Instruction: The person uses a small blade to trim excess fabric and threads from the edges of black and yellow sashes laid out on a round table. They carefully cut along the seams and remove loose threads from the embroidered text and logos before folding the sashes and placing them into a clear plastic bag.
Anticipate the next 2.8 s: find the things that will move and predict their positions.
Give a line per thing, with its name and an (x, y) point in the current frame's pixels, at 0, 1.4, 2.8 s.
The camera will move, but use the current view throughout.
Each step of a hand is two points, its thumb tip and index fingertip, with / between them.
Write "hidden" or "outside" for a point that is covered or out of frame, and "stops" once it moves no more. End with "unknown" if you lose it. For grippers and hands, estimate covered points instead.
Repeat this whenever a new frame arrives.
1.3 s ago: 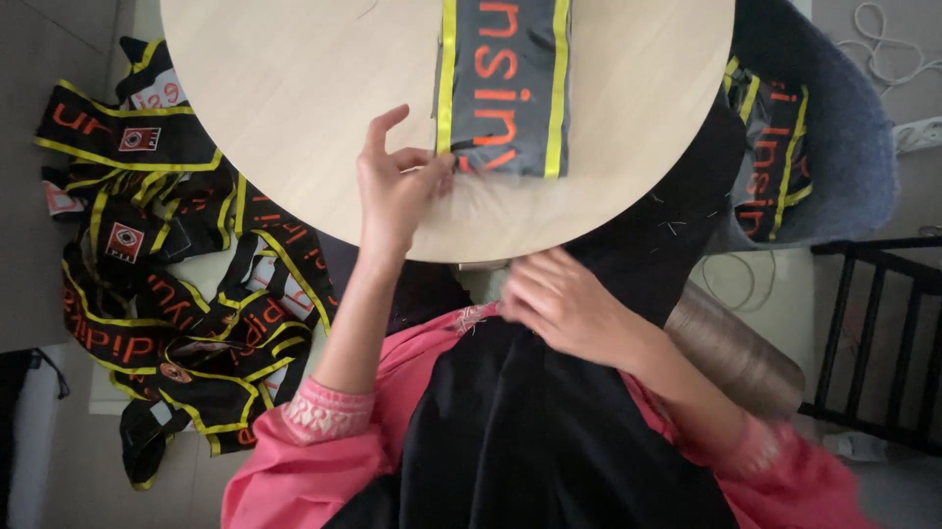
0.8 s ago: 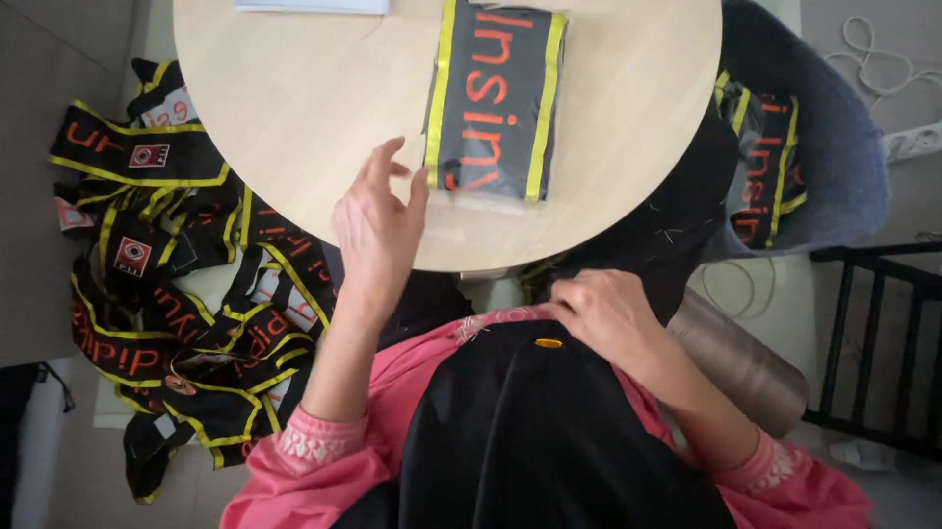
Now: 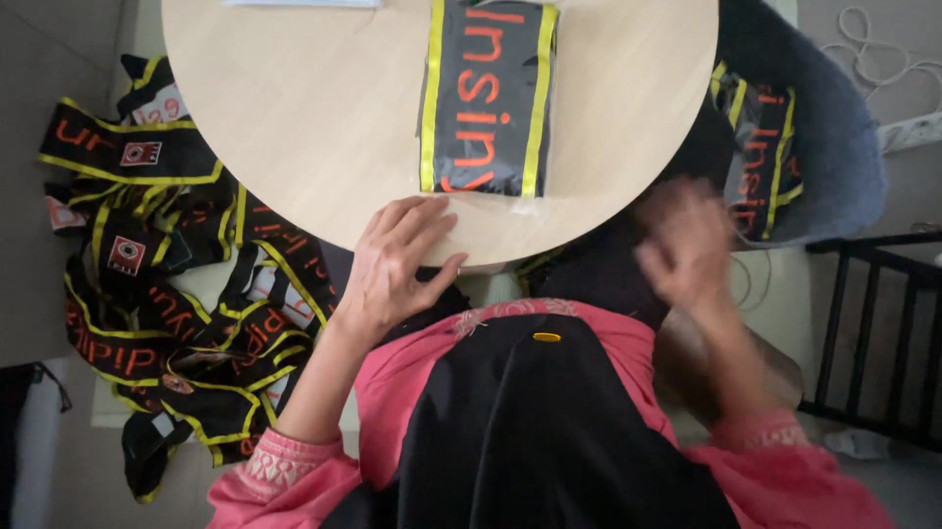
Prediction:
folded black and yellow sash in clear plastic bag: (487, 98) (511, 131) (509, 155)
left hand: (465, 260)/(457, 225) (468, 210)/(462, 209) (511, 144)/(514, 93)
right hand: (647, 243)/(651, 218) (573, 197)/(585, 216) (485, 207)/(500, 146)

